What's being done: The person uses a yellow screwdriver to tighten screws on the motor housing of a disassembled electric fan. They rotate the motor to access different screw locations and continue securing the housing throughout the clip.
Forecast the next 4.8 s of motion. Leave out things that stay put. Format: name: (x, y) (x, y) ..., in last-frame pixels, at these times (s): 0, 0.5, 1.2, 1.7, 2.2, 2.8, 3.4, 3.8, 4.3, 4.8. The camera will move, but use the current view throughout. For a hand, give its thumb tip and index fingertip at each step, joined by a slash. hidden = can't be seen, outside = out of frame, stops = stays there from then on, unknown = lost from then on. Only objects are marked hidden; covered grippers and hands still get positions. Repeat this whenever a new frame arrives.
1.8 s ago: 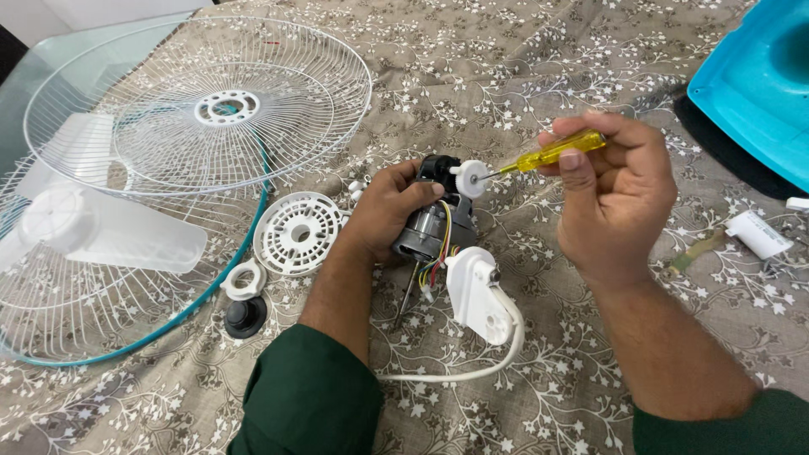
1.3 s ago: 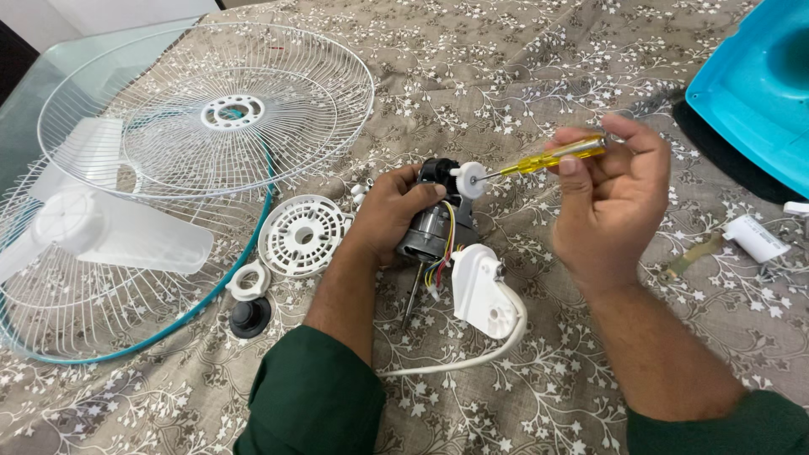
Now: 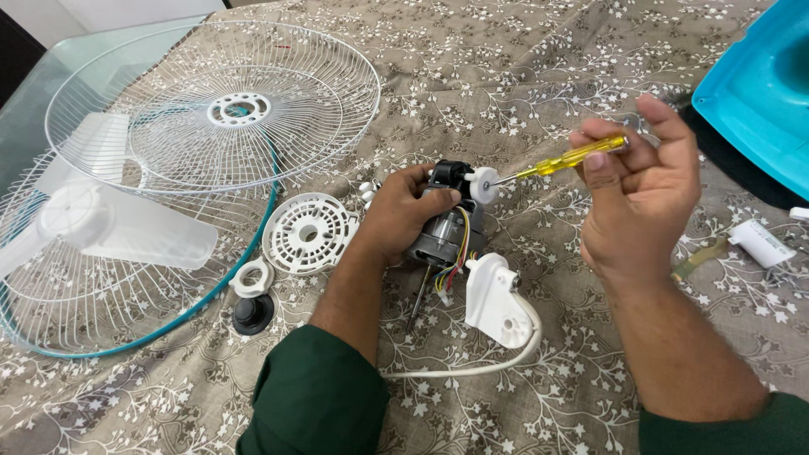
right hand: (594, 150)/(635, 112) (591, 151)/(613, 129) (605, 144)/(628, 132) (595, 143)/(613, 130) (590, 150)/(611, 122) (592, 151)/(620, 126) (598, 152)/(615, 133) (598, 153)/(611, 129) (593, 150)/(618, 122) (598, 153)/(629, 129)

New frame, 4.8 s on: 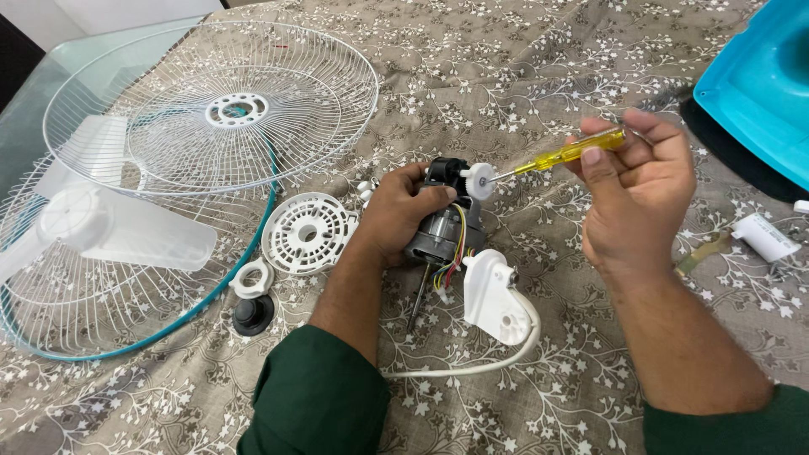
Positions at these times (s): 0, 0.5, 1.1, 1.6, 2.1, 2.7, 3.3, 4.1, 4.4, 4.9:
right hand: (594, 152)/(625, 127) (598, 146)/(624, 123) (597, 147)/(621, 122) (582, 148)/(612, 126) (603, 144)/(634, 142) (583, 153)/(628, 152) (588, 150)/(604, 123) (601, 145)/(619, 128) (605, 153)/(633, 123) (597, 155)/(616, 131)

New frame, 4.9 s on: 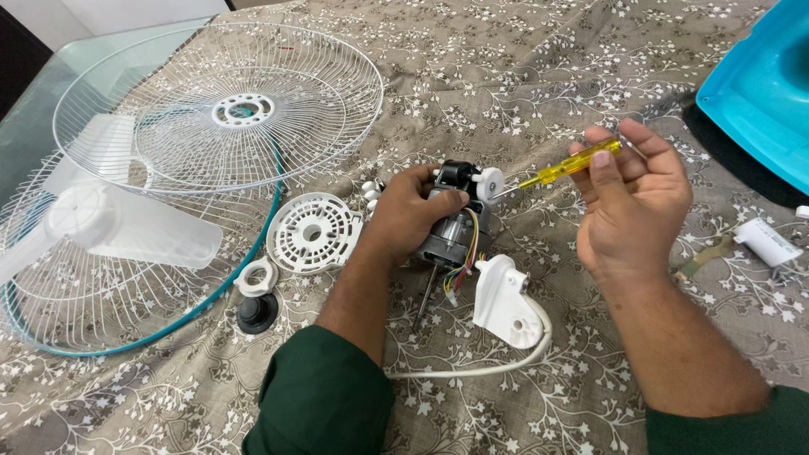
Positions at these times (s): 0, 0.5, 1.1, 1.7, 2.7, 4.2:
yellow screwdriver: (559, 171) (564, 166) (564, 168) (557, 169) (558, 158) (552, 190)
right hand: (601, 157)/(621, 133) (572, 160)/(626, 135) (575, 161)/(628, 142) (582, 162)/(622, 147) (598, 148)/(618, 130) (560, 171)/(575, 197)

